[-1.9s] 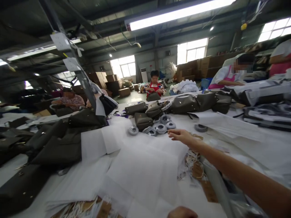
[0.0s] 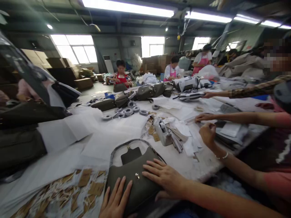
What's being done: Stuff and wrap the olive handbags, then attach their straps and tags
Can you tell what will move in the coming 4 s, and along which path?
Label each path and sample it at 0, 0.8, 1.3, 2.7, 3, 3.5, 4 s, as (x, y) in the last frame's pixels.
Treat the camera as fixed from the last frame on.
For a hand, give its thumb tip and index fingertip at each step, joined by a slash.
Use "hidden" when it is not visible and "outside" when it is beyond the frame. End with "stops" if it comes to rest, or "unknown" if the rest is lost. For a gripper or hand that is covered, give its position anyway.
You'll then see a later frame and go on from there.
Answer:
large white foam sheet: (114, 139) (114, 139) (109, 139) (135, 183) (135, 181) (137, 179) (137, 179)
left hand: (130, 205)/(131, 184) (149, 211)/(147, 188) (148, 204)/(146, 189) (145, 214)/(144, 196) (146, 212)/(151, 208) (136, 191)/(137, 175) (137, 191)/(137, 176)
right hand: (156, 200)/(142, 174) (136, 152)/(134, 153) (116, 133)/(117, 132) (144, 193)/(135, 178) (145, 192)/(135, 177) (147, 188)/(139, 179) (147, 189)/(139, 185)

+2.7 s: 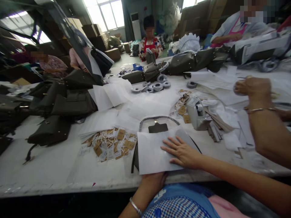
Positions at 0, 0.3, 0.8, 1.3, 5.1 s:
left hand: (167, 175)/(167, 163) (176, 179)/(180, 178) (162, 158)/(163, 147) (162, 158)/(163, 147) unknown
right hand: (169, 162)/(161, 148) (170, 162)/(162, 148) (172, 160)/(165, 151) (172, 160)/(165, 155) unknown

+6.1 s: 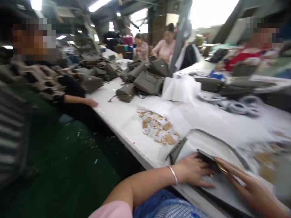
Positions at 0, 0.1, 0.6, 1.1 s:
large white foam sheet: (218, 182) (218, 185) (205, 173) (205, 173)
left hand: (215, 190)/(217, 174) (217, 188)/(218, 173) (214, 189)/(217, 180) (211, 188)/(222, 188)

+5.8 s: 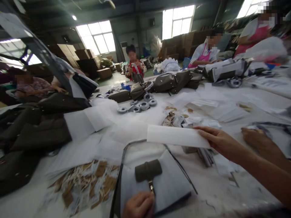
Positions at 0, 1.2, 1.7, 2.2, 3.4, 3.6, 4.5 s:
olive handbag: hidden (145, 187) (149, 185) (149, 185) (149, 185) (149, 185) (151, 190)
white foam strip: (177, 136) (152, 192) (151, 191) (153, 192) (154, 193) (154, 196) (161, 188)
right hand: (199, 132)/(192, 130) (159, 203)/(147, 193) (157, 211)/(147, 194) outside outside outside outside

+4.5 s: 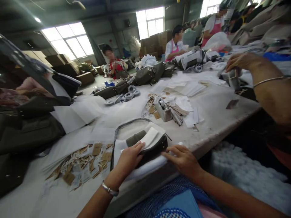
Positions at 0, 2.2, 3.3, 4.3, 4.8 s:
olive handbag: (139, 145) (137, 142) (136, 143) (130, 147) (127, 148)
white foam strip: (145, 141) (135, 145) (134, 146) (130, 146) (129, 145)
white foam roll: (152, 165) (160, 138) (153, 142) stops
left hand: (140, 154)/(145, 144) (143, 154)/(142, 145) (141, 155)/(142, 145) (138, 155)/(137, 145) (136, 155)/(134, 145)
right hand: (171, 156)/(162, 154) (155, 141)/(154, 137) (190, 133)/(190, 137) (176, 150)/(175, 139) (170, 134)/(169, 135)

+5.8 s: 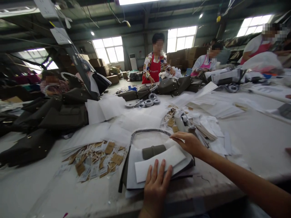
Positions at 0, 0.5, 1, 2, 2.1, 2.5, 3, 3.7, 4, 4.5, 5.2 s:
olive handbag: (157, 160) (156, 152) stops
white foam strip: (160, 163) (165, 166) (165, 166) (162, 159) (161, 157) (156, 154) (157, 154) stops
small translucent wrap sleeve: hidden hidden hidden (169, 122) (173, 128) (179, 151) (177, 150) (182, 162) (185, 172) stops
left hand: (166, 177)/(172, 166) (172, 181)/(178, 172) (173, 181)/(178, 172) (168, 172)/(173, 164) (167, 170)/(172, 162) (164, 165)/(169, 157) (170, 172)/(171, 158) (173, 168)/(179, 159) stops
right hand: (173, 138)/(169, 139) (168, 140)/(169, 137) (167, 139)/(169, 135) (164, 129)/(167, 130) (167, 129)/(167, 129) (186, 155)/(174, 153) (187, 165)/(176, 162) (189, 178)/(181, 174) (206, 186)/(199, 174) (199, 174)/(193, 175) (199, 182)/(192, 178)

